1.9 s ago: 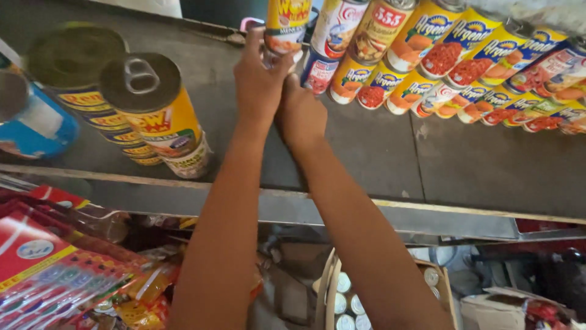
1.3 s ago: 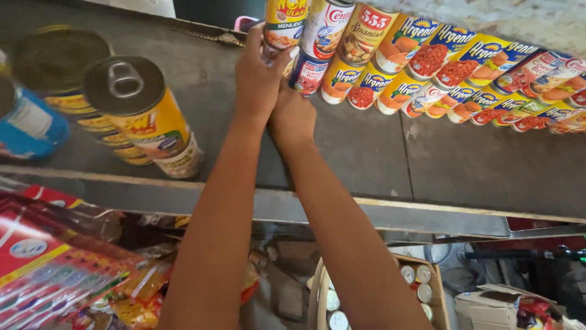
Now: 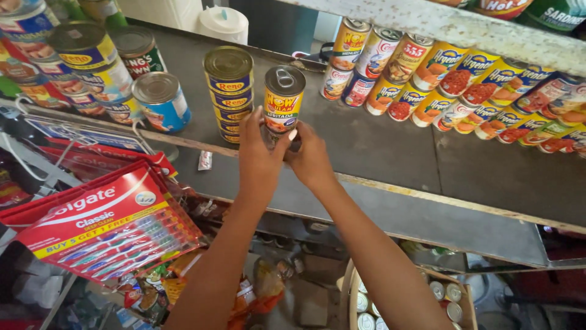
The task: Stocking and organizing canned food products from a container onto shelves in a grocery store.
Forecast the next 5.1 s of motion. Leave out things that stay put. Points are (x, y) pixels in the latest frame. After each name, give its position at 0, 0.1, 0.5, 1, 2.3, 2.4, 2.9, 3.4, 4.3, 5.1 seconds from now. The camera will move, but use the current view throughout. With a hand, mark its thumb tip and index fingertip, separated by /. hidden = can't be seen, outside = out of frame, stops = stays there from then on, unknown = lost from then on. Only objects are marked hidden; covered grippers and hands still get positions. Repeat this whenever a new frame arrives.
stacked Wow Ulam Afritada and Young's Town cans: (283, 105) (286, 106) (299, 100) (308, 75) (325, 63) (325, 63) (324, 56) (329, 58) stops
stack of Reno liver spread cans: (232, 94) (232, 94) (232, 94) (232, 94) (232, 94) (232, 94) (232, 94) (232, 94) (266, 70) (296, 65)
left hand: (291, 134)/(259, 108) (297, 130)/(267, 105) (309, 123)/(284, 103) (316, 99)/(297, 80) (332, 68)/(321, 53) (331, 70)/(322, 53) (324, 88)/(299, 57) (235, 144)/(195, 108) (271, 108)/(256, 89) (302, 87)/(286, 69)
right hand: (280, 150)/(287, 125) (284, 150)/(291, 127) (298, 140)/(305, 126) (305, 118)/(315, 113) (311, 104)/(314, 106) (313, 104)/(315, 105) (313, 107)/(316, 99) (274, 147)/(285, 112) (269, 117)/(283, 102) (287, 110)/(303, 92)

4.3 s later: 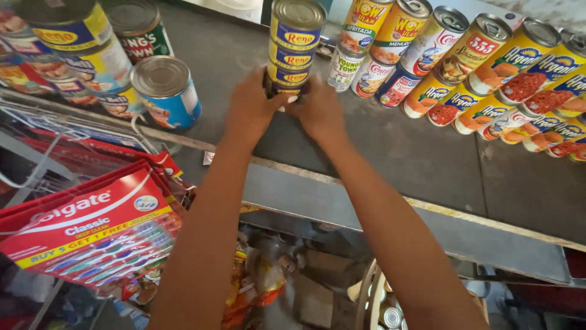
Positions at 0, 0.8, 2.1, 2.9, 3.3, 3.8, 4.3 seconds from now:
stack of Reno liver spread cans: (292, 50) (326, 47) hidden hidden hidden outside outside
yellow-orange labeled can: hidden hidden hidden hidden (382, 326) (486, 326) outside
left hand: (291, 96)/(274, 72) (327, 72)/(309, 49) outside/(468, 323) (362, 323)/(353, 312) (366, 324)/(354, 321) (428, 328)/(421, 301) (585, 186)/(578, 153)
right hand: (286, 106)/(303, 89) (307, 98)/(327, 78) outside outside/(375, 311) (367, 327)/(367, 315) (447, 327)/(453, 298) outside

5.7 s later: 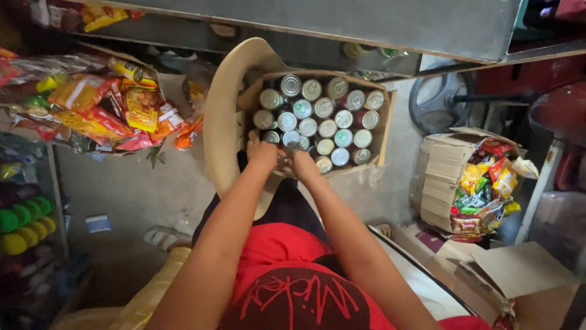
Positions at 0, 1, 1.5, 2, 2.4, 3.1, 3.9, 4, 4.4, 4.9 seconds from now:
yellow Wow Ulam Menudo can: (285, 162) (318, 145) hidden hidden hidden hidden hidden hidden hidden hidden
left hand: (279, 156)/(272, 150) (295, 152)/(310, 107) unknown
right hand: (288, 162)/(286, 156) (354, 125)/(357, 118) unknown

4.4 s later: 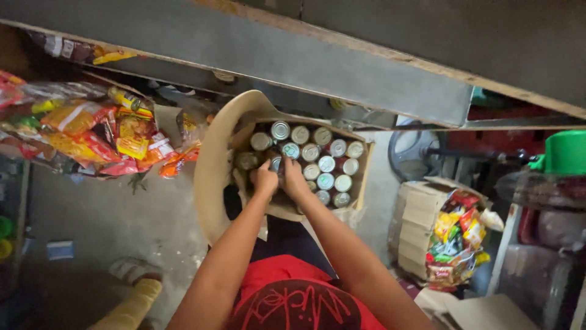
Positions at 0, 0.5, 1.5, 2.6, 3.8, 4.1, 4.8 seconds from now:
Argentina meat loaf can: (276, 166) (281, 168) (385, 194) (387, 138) stops
Argentina corned beef can: hidden hidden hidden hidden (277, 159) (293, 157) outside
left hand: (272, 167)/(271, 158) (274, 171)/(272, 157) (332, 171)/(350, 112) (288, 60)/(295, 20) (264, 161)/(267, 151) (274, 167)/(273, 133) outside
right hand: (280, 173)/(283, 155) (285, 174)/(287, 153) (379, 118)/(412, 88) (401, 86)/(416, 57) (270, 166)/(285, 151) (301, 154)/(320, 134) outside

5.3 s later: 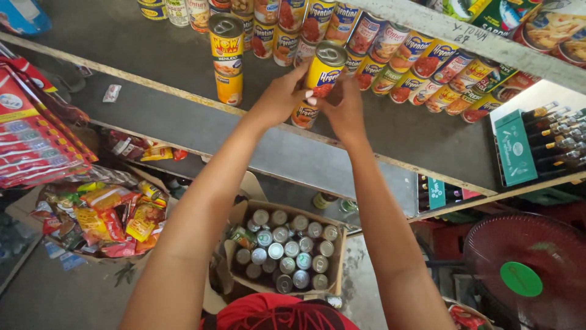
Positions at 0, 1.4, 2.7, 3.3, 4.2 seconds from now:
yellow-orange labeled can: (229, 87) (232, 87) (243, 98) (235, 96) (225, 93)
yellow Wow Ulam Menudo can: (226, 44) (225, 43) (229, 59) hidden hidden
Argentina meat loaf can: (306, 113) (299, 108) (262, 109) stops
Argentina corned beef can: (323, 72) (313, 69) (269, 71) (264, 76) (258, 83)
left hand: (311, 92)/(313, 59) (229, 73)/(226, 57) (230, 114)/(222, 93) (273, 249)/(273, 242) (298, 213)/(293, 182)
right hand: (311, 96)/(334, 70) (299, 101)/(311, 89) (276, 116)/(293, 87) (300, 242)/(300, 232) (320, 194)/(318, 194)

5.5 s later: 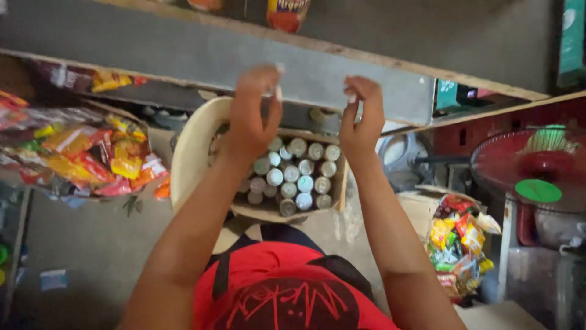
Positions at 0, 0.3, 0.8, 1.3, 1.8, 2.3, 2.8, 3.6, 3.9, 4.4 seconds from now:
Argentina corned beef can: (287, 14) (287, 14) (287, 14) (287, 14) (287, 14) outside (249, 5) (245, 6) (252, 0) (233, 4)
Argentina corned beef can: hidden hidden hidden (293, 153) outside outside outside outside outside outside
left hand: (276, 91)/(278, 67) (281, 168)/(282, 160) (282, 176)/(284, 176) (285, 148)/(279, 144) (254, 10)/outside outside outside (269, 8)/outside (232, 11)/outside (158, 26)/outside
right hand: (357, 99)/(351, 80) (315, 166)/(312, 162) (302, 179)/(300, 176) (296, 174)/(300, 149) (312, 23)/outside outside outside (279, 10)/outside outside outside

